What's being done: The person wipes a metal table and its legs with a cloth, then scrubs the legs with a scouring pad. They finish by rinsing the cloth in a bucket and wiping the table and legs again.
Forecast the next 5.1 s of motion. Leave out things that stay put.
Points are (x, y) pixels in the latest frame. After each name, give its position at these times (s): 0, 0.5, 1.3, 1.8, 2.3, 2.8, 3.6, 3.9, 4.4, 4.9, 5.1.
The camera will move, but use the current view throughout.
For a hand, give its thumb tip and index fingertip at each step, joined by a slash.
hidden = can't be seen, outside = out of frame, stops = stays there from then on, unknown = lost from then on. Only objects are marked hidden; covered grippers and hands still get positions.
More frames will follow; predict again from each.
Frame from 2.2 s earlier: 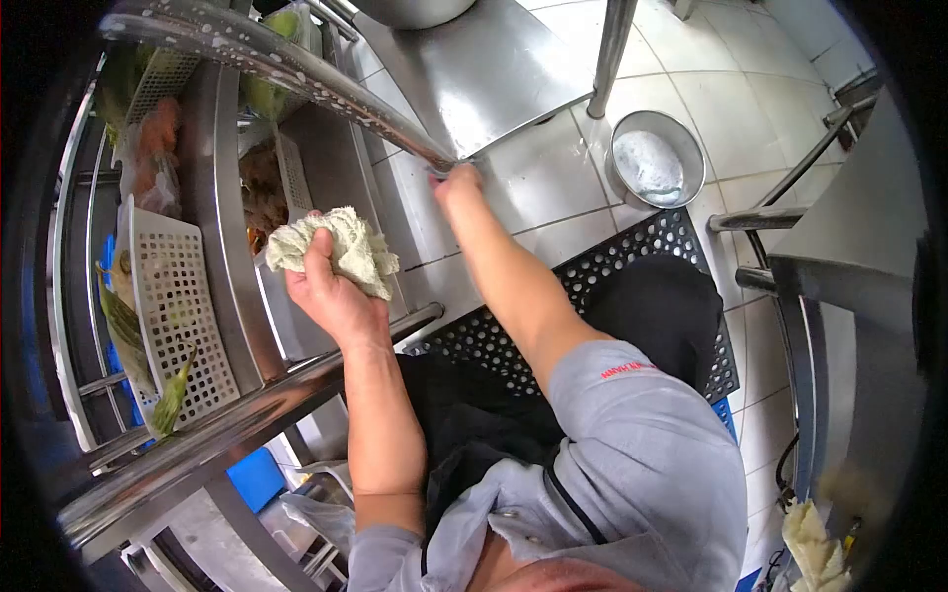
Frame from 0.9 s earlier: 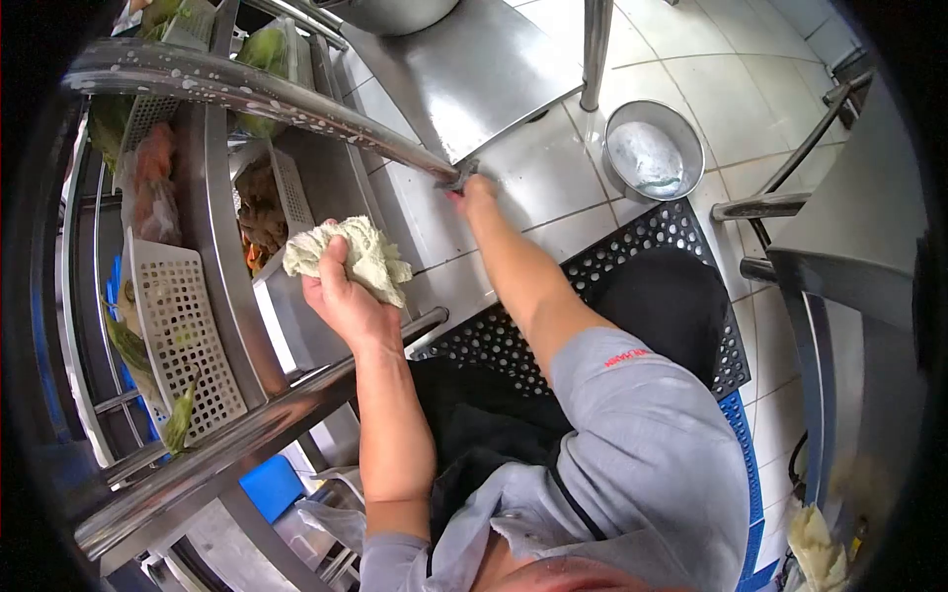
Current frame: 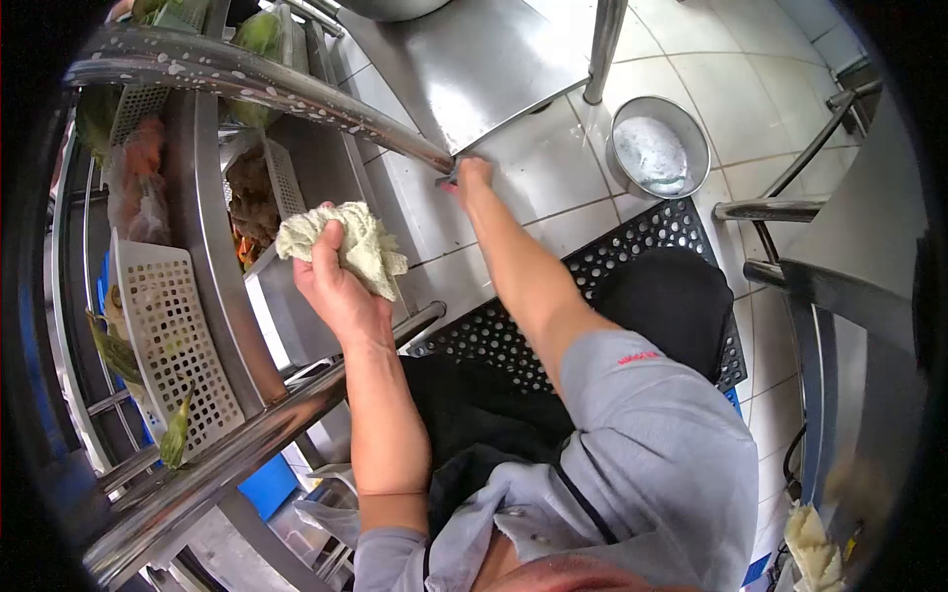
pale yellow cloth: (347, 244) (355, 148) (375, 142) (376, 149) (367, 161) (354, 168) (344, 213) (350, 205) (349, 218) (346, 210) (348, 207)
gray scouring pad: (447, 179) (438, 165) (458, 167) (463, 175) (449, 169) (454, 166) (473, 166) (473, 163) stops
left hand: (330, 228)/(329, 208) (315, 126)/(324, 100) (338, 114)/(354, 104) (343, 124)/(345, 114) (330, 143)/(336, 118) (297, 159)/(315, 123) (280, 206)/(299, 170) (290, 194)/(310, 158) (288, 207)/(305, 172) (289, 197)/(308, 163) (291, 193)/(309, 160)
right hand: (461, 156)/(461, 153) (456, 161)/(454, 158) (469, 163)/(470, 160) (474, 165)/(468, 158) (471, 170)/(467, 162) (474, 166)/(477, 160) (477, 167)/(480, 157) (478, 165)/(480, 158) (473, 166)/(470, 162) (471, 166)/(478, 154) (471, 163)/(477, 154)

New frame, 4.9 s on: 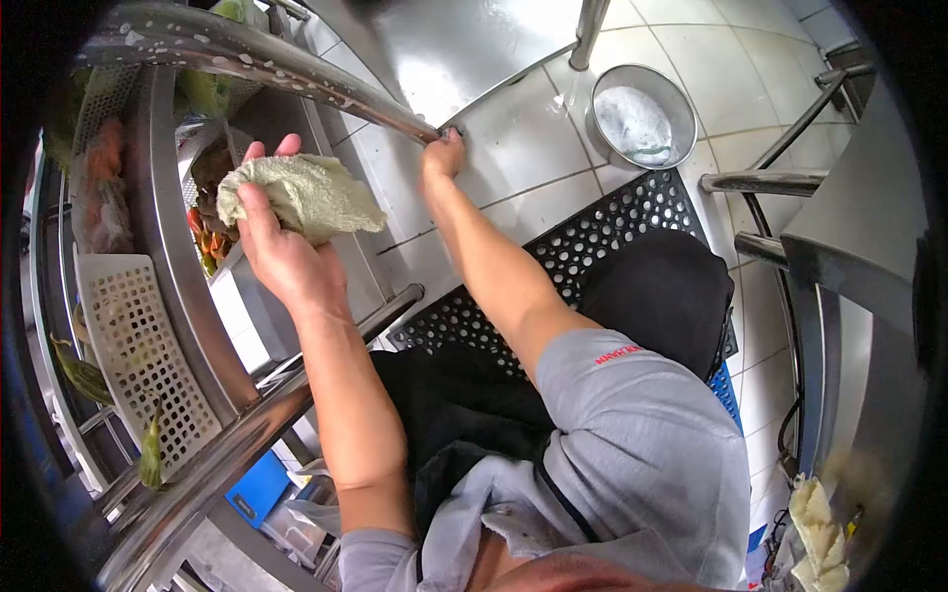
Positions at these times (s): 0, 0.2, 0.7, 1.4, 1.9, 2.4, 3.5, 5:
pale yellow cloth: (304, 195) (307, 192) (293, 202) (290, 197) (292, 211) (281, 211) (314, 174) (428, 153)
gray scouring pad: (449, 133) (448, 133) (425, 140) (414, 123) (414, 131) (393, 135) (430, 129) (328, 159)
left hand: (241, 187)/(261, 148) (244, 182)/(264, 145) (232, 196)/(252, 155) (229, 192)/(247, 151) (221, 210)/(237, 165) (214, 206)/(232, 160) (264, 157)/(274, 142) (299, 169)/(319, 136)
right hand: (443, 141)/(450, 129) (444, 139)/(450, 128) (440, 141)/(443, 132) (420, 128)/(430, 121) (431, 118)/(421, 118) (421, 111)/(405, 119) (430, 138)/(431, 125) (400, 131)/(368, 110)

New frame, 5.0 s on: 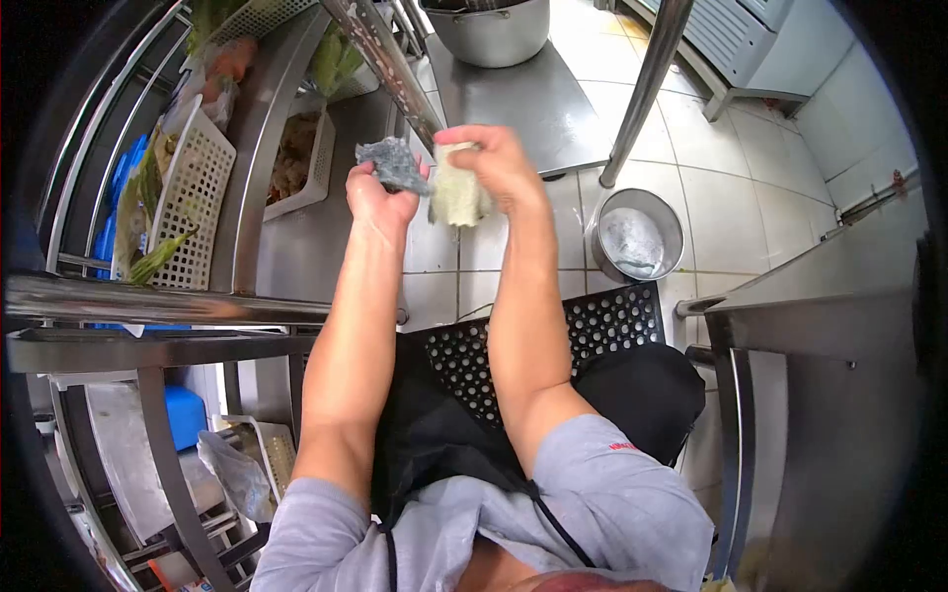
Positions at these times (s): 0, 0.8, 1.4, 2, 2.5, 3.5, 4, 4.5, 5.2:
pale yellow cloth: (459, 184) (527, 128) (551, 133) (560, 152) (563, 162) (575, 167) (578, 169) (555, 166) (549, 155)
gray scouring pad: (393, 164) (454, 173) (415, 124) (433, 164) (404, 109) (406, 102) (421, 135) (438, 160) (426, 147)
left hand: (371, 160)/(395, 146) (417, 133)/(440, 126) (394, 113)/(431, 99) (411, 115)/(431, 119) (374, 85)/(402, 81) (426, 112)/(382, 94) (405, 129)/(411, 118) (438, 166)/(429, 156) (421, 144)/(442, 140)
right hand: (449, 160)/(436, 140) (521, 69)/(523, 77) (554, 85)/(553, 93) (551, 116)/(545, 105) (549, 130)/(548, 124) (567, 131)/(557, 120) (571, 136)/(562, 126) (552, 134)/(549, 126) (558, 144)/(554, 142)

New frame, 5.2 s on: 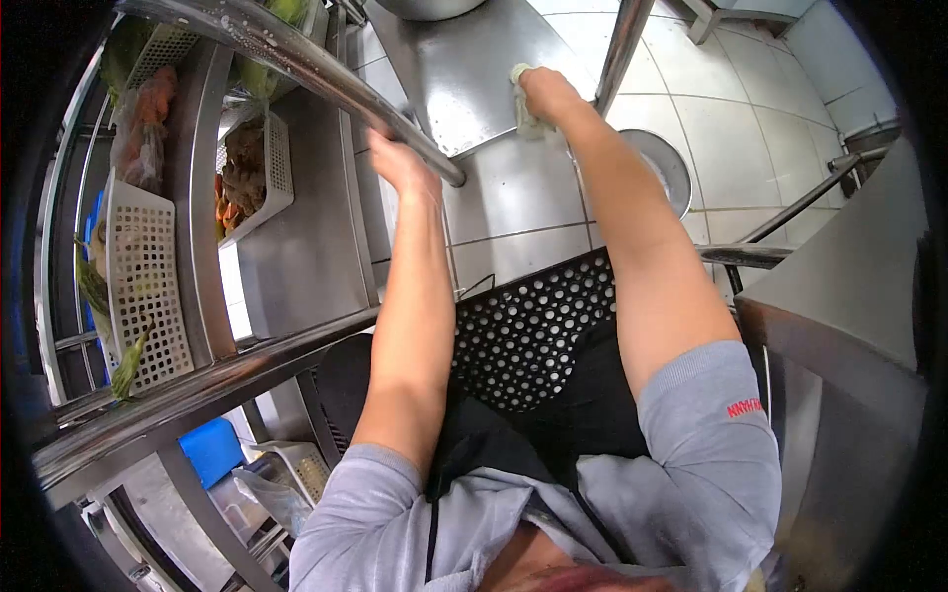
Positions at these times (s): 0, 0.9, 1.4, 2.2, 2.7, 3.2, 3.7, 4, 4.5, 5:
pale yellow cloth: (526, 107) (532, 94) (525, 87) (523, 84) (526, 85) (526, 80) stops
gray scouring pad: (381, 130) hidden hidden (380, 128) (462, 189) (456, 184) (454, 181) (450, 168) (453, 175) (457, 184)
left hand: (374, 129)/(397, 118) (380, 120)/(396, 104) (392, 127)/(409, 113) (358, 119)/(370, 97) (417, 167)/(437, 161) (417, 160)/(441, 154) (434, 168)/(445, 159) (420, 156)/(429, 149) (412, 156)/(433, 155) (426, 168)/(439, 169)
right hand: (535, 92)/(530, 91) (543, 85)/(533, 70) (530, 102)/(527, 100) (526, 94)/(524, 91) (532, 101)/(529, 98) (527, 101)/(525, 98) (526, 100)/(525, 102) (522, 103)/(521, 101) stops

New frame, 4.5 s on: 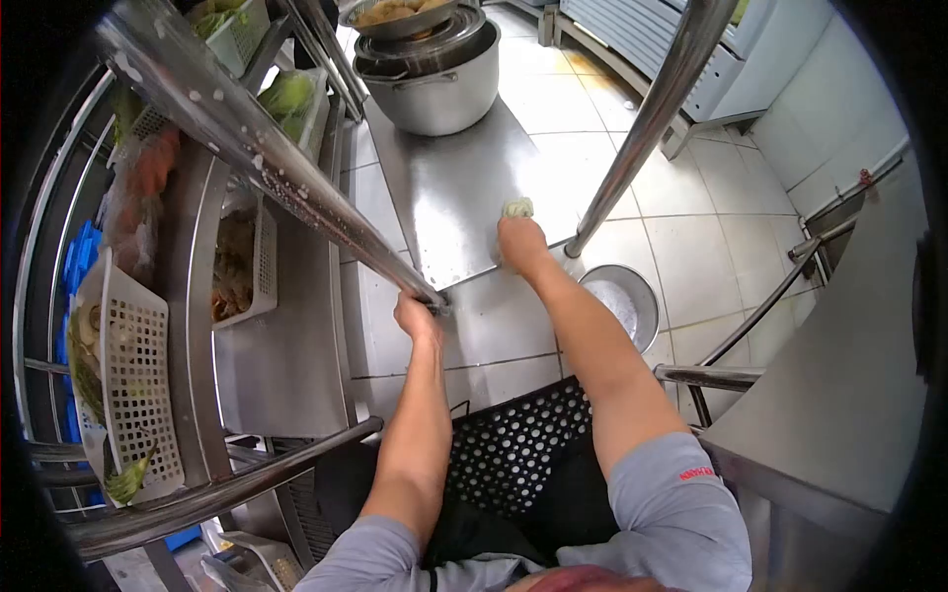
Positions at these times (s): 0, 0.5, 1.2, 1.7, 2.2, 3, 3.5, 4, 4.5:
left hand: (399, 285)/(419, 286) (410, 294)/(422, 296) (410, 289)/(425, 287) (407, 285)/(418, 275) (417, 294)/(427, 285) (390, 285)/(405, 272) (410, 285)/(428, 285) (408, 276)/(424, 282) (405, 290)/(422, 287)

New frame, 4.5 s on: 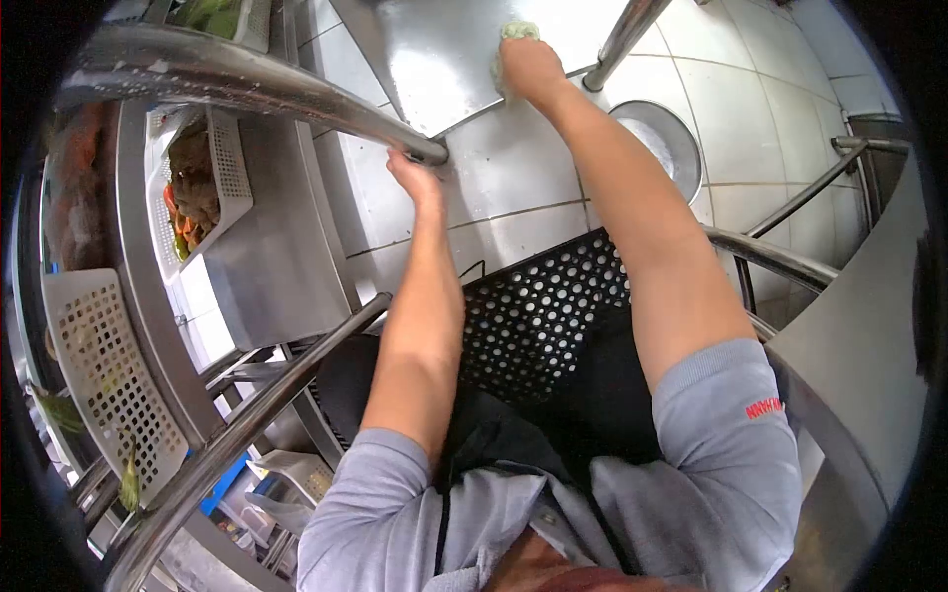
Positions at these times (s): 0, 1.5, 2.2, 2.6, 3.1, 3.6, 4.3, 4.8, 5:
gray scouring pad: (416, 157) (359, 131) (382, 140) (393, 144) (420, 147) (413, 151) (409, 150) (477, 129) (416, 185)
left hand: (390, 147)/(411, 139) (334, 134)/(351, 120) unknown

